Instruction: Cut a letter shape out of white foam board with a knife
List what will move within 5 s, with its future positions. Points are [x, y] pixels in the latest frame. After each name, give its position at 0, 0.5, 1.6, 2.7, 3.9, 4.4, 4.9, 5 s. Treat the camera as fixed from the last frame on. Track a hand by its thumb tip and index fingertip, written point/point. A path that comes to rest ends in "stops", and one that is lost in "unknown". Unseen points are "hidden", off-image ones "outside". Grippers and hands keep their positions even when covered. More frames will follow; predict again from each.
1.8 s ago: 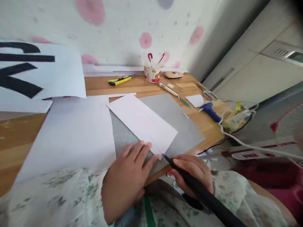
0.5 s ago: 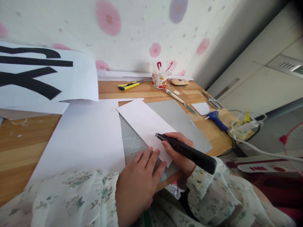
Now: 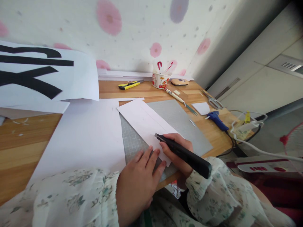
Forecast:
white foam board piece: [150, 129] [150, 129] [150, 129] [145, 130] [157, 148] [151, 138] stops
black utility knife: [184, 153] [191, 165] [202, 164] [185, 147] hidden [210, 141] [204, 150] [204, 150]
left hand: [155, 196]/[166, 162] [152, 196]/[165, 161] [158, 171]/[158, 171] [157, 147]/[155, 141] [154, 170]/[161, 161] [154, 166]/[162, 159] [160, 187]/[165, 168] [159, 187]/[165, 169]
right hand: [163, 144]/[163, 139] [168, 150]/[167, 148] [189, 145]/[189, 131] [175, 133]/[176, 127] unknown

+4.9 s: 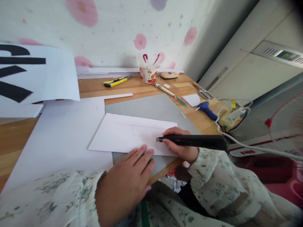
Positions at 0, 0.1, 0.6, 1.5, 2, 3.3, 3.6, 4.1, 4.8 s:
black utility knife: [192, 141] [192, 141] [193, 143] [195, 149] [200, 147] [192, 142] [192, 141] [192, 142] [200, 144]
left hand: [151, 183]/[156, 164] [150, 183]/[156, 165] [150, 185]/[156, 166] [151, 190]/[156, 165] stops
right hand: [163, 141]/[163, 136] [163, 140]/[163, 137] [163, 142]/[163, 138] [166, 146]/[164, 142] [172, 148]/[170, 143] [165, 144]/[163, 138] [165, 144]/[163, 138] [165, 144]/[162, 138] [173, 146]/[170, 142]

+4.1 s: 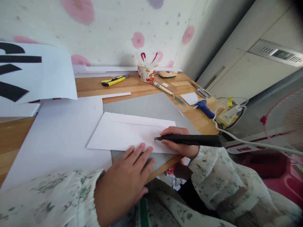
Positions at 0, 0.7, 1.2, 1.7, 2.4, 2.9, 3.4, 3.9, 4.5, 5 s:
white foam board piece: [134, 133] [134, 133] [134, 133] [134, 133] [138, 136] [139, 133] [140, 130] [143, 130] stops
black utility knife: [189, 139] [201, 142] [221, 146] [240, 191] [231, 209] [212, 137] [182, 141] stops
left hand: [149, 188]/[155, 162] [149, 188]/[155, 162] [144, 183]/[155, 162] [141, 163]/[147, 148] [139, 132]/[141, 118] unknown
right hand: [163, 142]/[160, 137] [171, 144]/[168, 140] [186, 149]/[182, 145] [185, 148]/[178, 137] [174, 141]/[167, 135] [171, 117]/[171, 113] [145, 76]/[146, 70] [132, 70]/[135, 68] [137, 68]/[140, 67] [135, 66]/[138, 64]

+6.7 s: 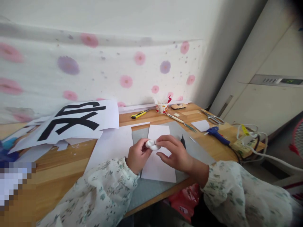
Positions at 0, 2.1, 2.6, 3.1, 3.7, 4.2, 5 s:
white earbud case: [152, 145] [143, 161] [143, 168] [146, 165] [147, 167] [147, 167] [147, 179]
left hand: [153, 148]/[152, 143] [144, 165]/[146, 156] [148, 170]/[149, 162] [147, 169]/[150, 160] [149, 170]/[151, 163] [150, 171]/[151, 164] [143, 177]/[152, 180]

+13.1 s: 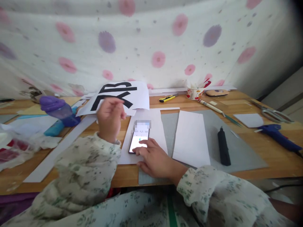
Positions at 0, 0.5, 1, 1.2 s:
left hand: [123, 108]/[125, 108] [136, 118]/[138, 118] [138, 120]/[141, 120] [138, 121]/[140, 120]
right hand: [140, 164]/[135, 156] [144, 161]/[140, 156] [152, 148]/[150, 144] [151, 151]/[148, 147]

